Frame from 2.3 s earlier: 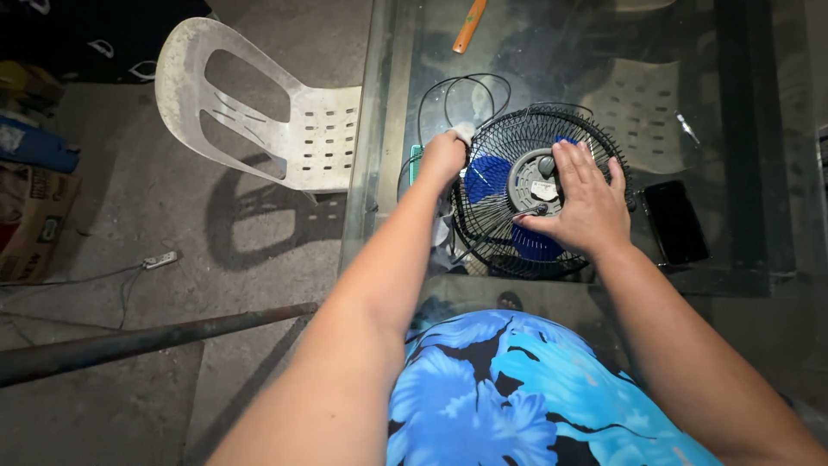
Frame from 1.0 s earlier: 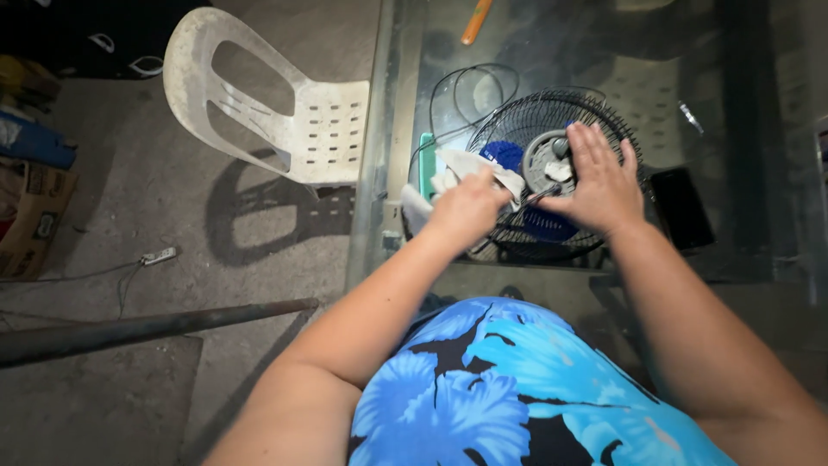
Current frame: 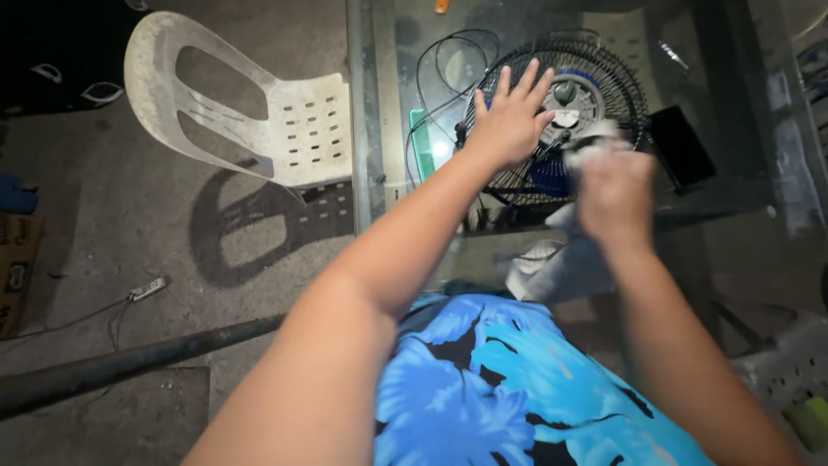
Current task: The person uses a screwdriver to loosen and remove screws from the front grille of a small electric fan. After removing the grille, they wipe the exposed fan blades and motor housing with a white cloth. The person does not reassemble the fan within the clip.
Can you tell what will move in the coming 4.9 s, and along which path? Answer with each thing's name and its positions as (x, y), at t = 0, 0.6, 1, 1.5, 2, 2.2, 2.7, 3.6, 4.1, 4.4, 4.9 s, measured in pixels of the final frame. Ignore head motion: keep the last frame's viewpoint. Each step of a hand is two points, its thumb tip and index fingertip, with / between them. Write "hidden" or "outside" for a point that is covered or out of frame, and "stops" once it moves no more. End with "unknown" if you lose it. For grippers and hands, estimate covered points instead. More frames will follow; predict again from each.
white cloth: (569, 239) (561, 227) (580, 209) (596, 220) (598, 184) (609, 196) (605, 167) (613, 204) (609, 210) (612, 169) (605, 189)
small black fan with blue blades: (559, 123) (558, 122) (556, 123) (558, 123) (540, 137) stops
left hand: (552, 116)/(548, 70) (544, 123)/(548, 78) (543, 121)/(547, 75) (545, 99)/(535, 72) (528, 106)/(516, 62) stops
right hand: (590, 162)/(596, 163) (584, 205)/(566, 178) (556, 185)/(554, 169) (617, 135)/(639, 132) (593, 117)/(570, 98) (620, 171)/(605, 163) (615, 142)/(584, 130) (619, 177)/(590, 150) (609, 182)/(575, 164) (574, 84)/(545, 59) (589, 121)/(604, 123)

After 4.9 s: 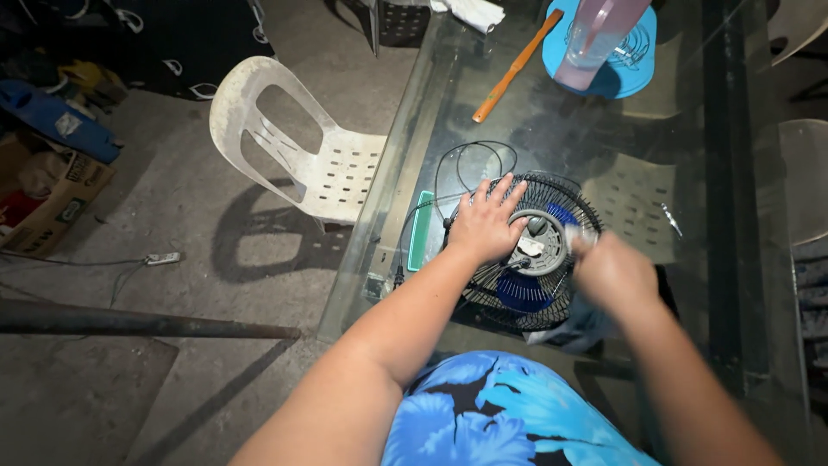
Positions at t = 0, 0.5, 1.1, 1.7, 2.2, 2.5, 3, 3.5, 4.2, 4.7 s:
white cloth: (578, 315) (579, 327) (566, 329) (586, 303) (585, 299) (588, 298) (588, 306) (590, 320) (566, 331) (598, 326)
left hand: (525, 220)/(522, 181) (527, 217)/(523, 178) (527, 218)/(523, 180) (525, 221)/(522, 181) (525, 222)/(523, 182) (527, 221)/(524, 182) (525, 218)/(524, 179) (525, 219)/(522, 180) (525, 218)/(522, 179) (530, 261)/(523, 224)
right hand: (576, 251)/(591, 256) (581, 247)/(593, 243) (566, 276)/(571, 253) (583, 228)/(572, 205) (610, 220)/(608, 203) (612, 224)/(606, 213) (594, 242)/(595, 218) (608, 244)/(609, 228) (569, 263)/(572, 239) (622, 285)/(610, 270)

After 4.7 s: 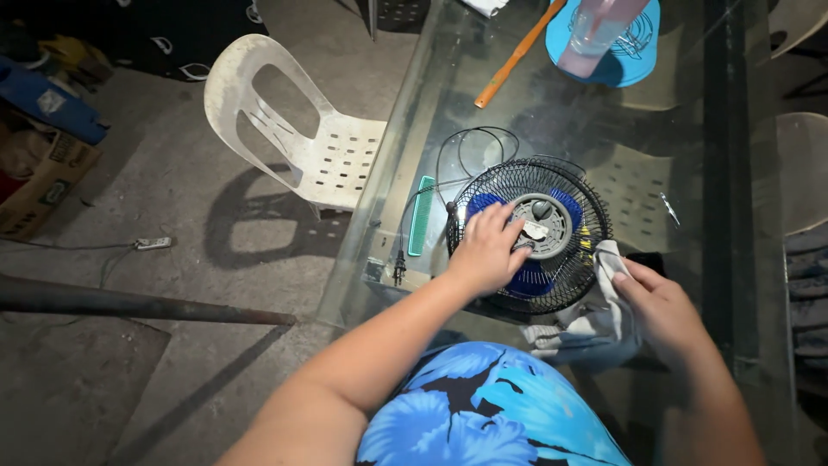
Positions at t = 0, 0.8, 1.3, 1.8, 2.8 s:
white cloth: (595, 317) (488, 248) (547, 230) (514, 220) (512, 213)
small black fan with blue blades: (530, 234) (560, 242) (555, 245) (551, 245) (560, 250)
left hand: (527, 253)/(521, 217) (502, 204)/(489, 223) (577, 207)/(585, 183) (559, 184)/(549, 149) (536, 220)/(549, 191)
right hand: (619, 276)/(606, 262) (557, 224)/(593, 194) (553, 233)/(583, 208) (543, 236)/(575, 204) (538, 233)/(574, 206)

